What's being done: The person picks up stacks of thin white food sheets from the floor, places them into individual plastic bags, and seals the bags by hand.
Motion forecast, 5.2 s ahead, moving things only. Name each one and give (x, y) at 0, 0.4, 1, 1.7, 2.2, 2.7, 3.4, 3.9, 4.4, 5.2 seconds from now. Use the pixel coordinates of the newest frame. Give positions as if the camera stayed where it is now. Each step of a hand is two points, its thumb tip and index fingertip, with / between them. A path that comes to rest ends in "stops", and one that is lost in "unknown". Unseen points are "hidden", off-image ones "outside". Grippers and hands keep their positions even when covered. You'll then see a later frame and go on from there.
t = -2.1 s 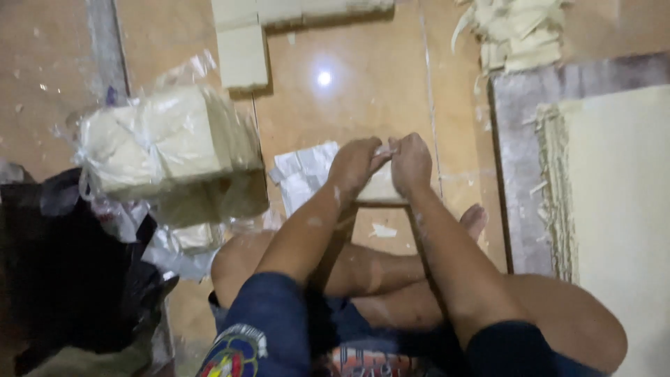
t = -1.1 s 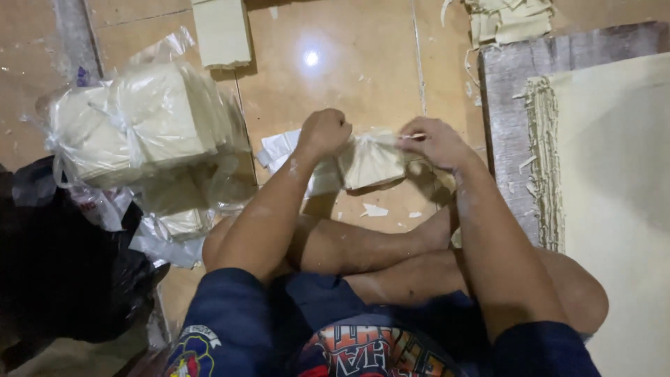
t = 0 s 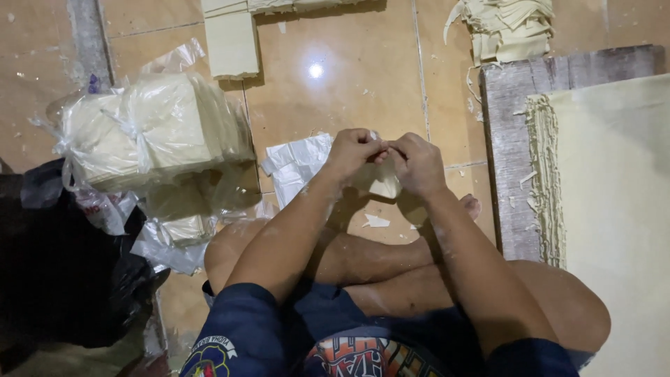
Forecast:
bagged stack of white sheets: (381, 178) (374, 178) (295, 171) (174, 233) (169, 227) stops
clear plastic bag: hidden hidden hidden hidden hidden (207, 207) (372, 277) (383, 262) (420, 272) (460, 278)
left hand: (382, 145)/(375, 152) (364, 187)/(371, 143) (300, 183)/(270, 128) (165, 215)/(154, 207) (224, 216)/(223, 196) (188, 194)/(182, 192) (324, 264)/(310, 243) (356, 263)/(351, 244) (403, 276)/(384, 246) (450, 300)/(450, 286)
right hand: (389, 150)/(389, 148) (372, 181)/(392, 151) (318, 164)/(314, 146) (305, 189)/(310, 161) (301, 188)/(307, 160) (305, 192)/(316, 160) (408, 254)/(429, 225) (442, 257)/(462, 266) (422, 319)/(436, 309) (460, 240)/(461, 254)

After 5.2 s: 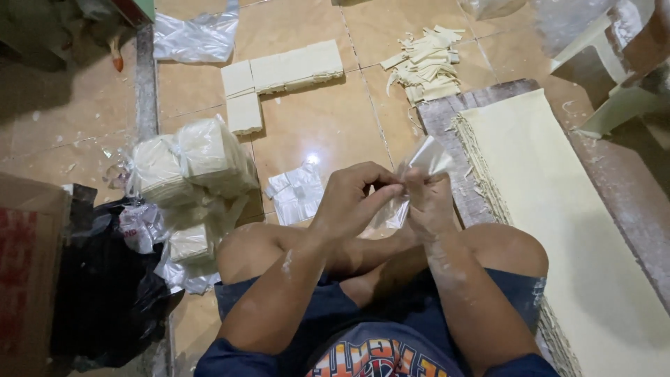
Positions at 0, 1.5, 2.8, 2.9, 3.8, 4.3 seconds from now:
stack of white food sheets: (244, 113) (273, 107) (378, 201) (365, 187) (350, 159) (342, 174)
clear plastic bag: (408, 188) (361, 188) (382, 210) (366, 189) (347, 163) (340, 171)
left hand: (399, 190)/(398, 183) (270, 101)/(253, 111) (365, 206)/(370, 186) (354, 180)/(344, 168) (330, 155)/(323, 148) (316, 163)/(319, 152)
right hand: (407, 172)/(410, 183) (383, 183)/(378, 177) (389, 161)/(392, 176) (392, 184)/(391, 181) (348, 182)/(347, 191) (366, 149)/(367, 159)

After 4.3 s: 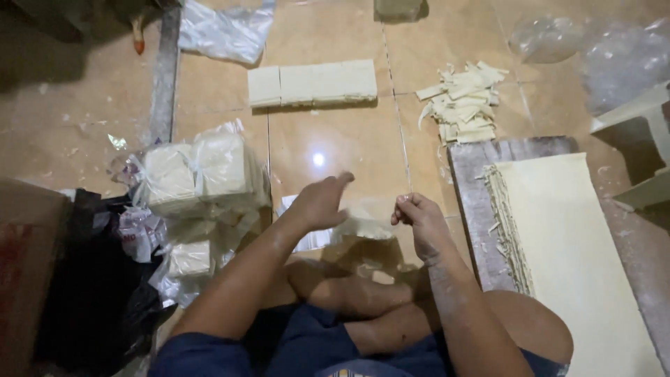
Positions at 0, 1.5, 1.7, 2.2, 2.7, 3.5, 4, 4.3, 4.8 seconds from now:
stack of white food sheets: (366, 218) (372, 227) (375, 227) (370, 225) (369, 216) (378, 227) (383, 230) (377, 225) (372, 223)
clear plastic bag: (366, 218) (372, 225) (375, 224) (370, 224) (369, 214) (377, 224) (383, 228) (377, 223) (372, 221)
left hand: (342, 206)/(345, 193) (379, 208)/(380, 213) (367, 228)/(358, 204) (383, 229)/(369, 201) (383, 231)/(370, 198) (370, 204)/(378, 203) (379, 209)/(375, 212) (379, 202)/(378, 206) (377, 228)/(354, 209)
right hand: (397, 201)/(397, 210) (391, 205)/(388, 202) (416, 196)/(415, 193) (372, 199)/(374, 207) (378, 195)/(376, 204) (382, 209)/(378, 202) (383, 207)/(380, 200) (387, 208)/(387, 204) (373, 227)/(390, 216)

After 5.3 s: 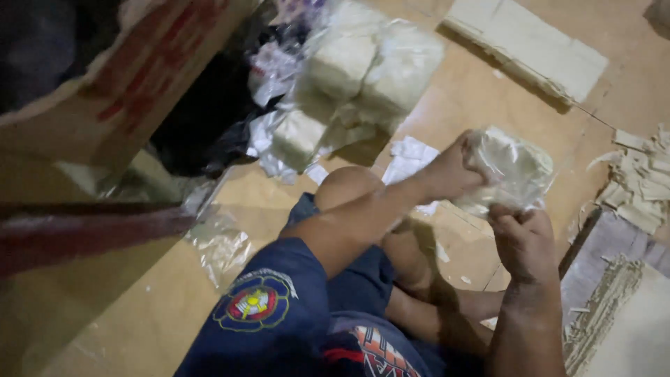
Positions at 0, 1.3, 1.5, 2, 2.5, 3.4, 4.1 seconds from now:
stack of white food sheets: (507, 172) (320, 117) (336, 121) stops
clear plastic bag: (507, 172) (320, 117) (337, 123) stops
clear plastic bag: hidden hidden hidden (413, 172) (522, 185) outside (613, 315)
left hand: (490, 185)/(483, 143) (350, 135)/(330, 106) (423, 167)/(429, 160) (428, 165)/(425, 164) (531, 179)/(530, 170) outside (615, 331)/(618, 312)
right hand: (506, 217)/(501, 211) (456, 221)/(478, 208) (486, 225)/(508, 216) (486, 230)/(507, 222) (500, 213)/(592, 177) (549, 280)/(581, 268) (647, 283)/(594, 303)

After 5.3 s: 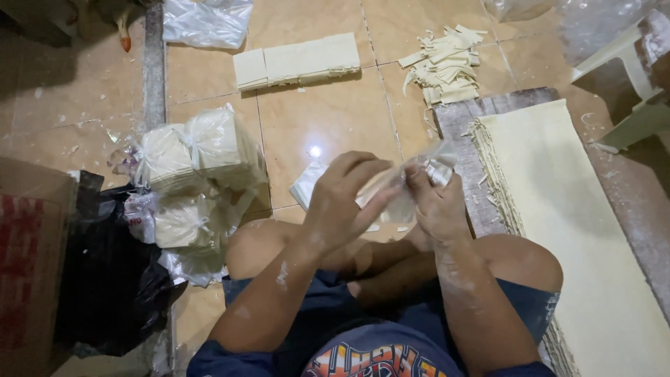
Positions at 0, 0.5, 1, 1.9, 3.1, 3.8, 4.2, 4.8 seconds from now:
stack of white food sheets: (250, 70) (250, 70) (250, 70) (250, 70) (250, 70) (250, 70) (245, 66) (239, 60)
clear plastic bag: (403, 183) (400, 192) (397, 193) (379, 194) (375, 178) (393, 166) (373, 182) (365, 173)
clear plastic bag: hidden hidden hidden hidden (338, 157) (309, 185) (300, 185) (300, 185)
left hand: (392, 187)/(387, 163) (378, 170)/(380, 173) (379, 172)/(381, 172) (357, 169)/(361, 158) (324, 153)/(327, 156) (298, 135)/(290, 132) unknown
right hand: (408, 166)/(404, 182) (396, 184)/(414, 195) (417, 173)/(412, 189) (411, 169)/(415, 189) (423, 199)/(438, 212) (416, 159)/(429, 153) (397, 149)/(400, 168) (388, 163)/(389, 162)

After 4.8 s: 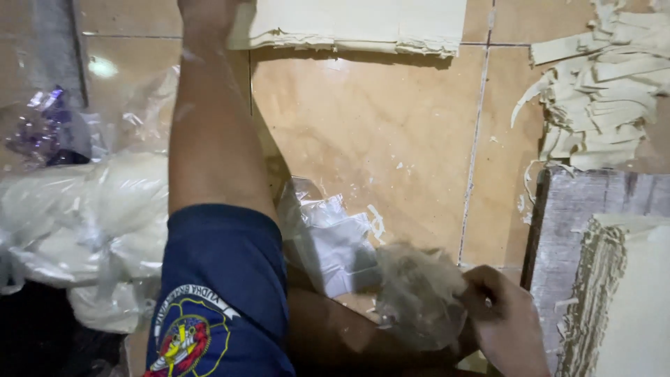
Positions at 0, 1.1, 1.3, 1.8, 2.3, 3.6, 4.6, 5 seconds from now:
stack of white food sheets: (237, 23) outside outside outside outside outside (402, 358) (380, 337)
clear plastic bag: (421, 293) outside outside (388, 322) (399, 278) (405, 311) (401, 267) (383, 264)
left hand: (242, 3)/outside outside (407, 373)/(424, 331) (379, 284)/(322, 255) (382, 279)/(365, 217) (398, 316)/(399, 312) (386, 298)/(402, 240) (395, 278)/(395, 248)
right hand: (462, 297)/(462, 290) outside outside outside (406, 314)/(398, 316) (413, 275)/(416, 260) (446, 251)/(445, 233) (404, 238)/(403, 231)

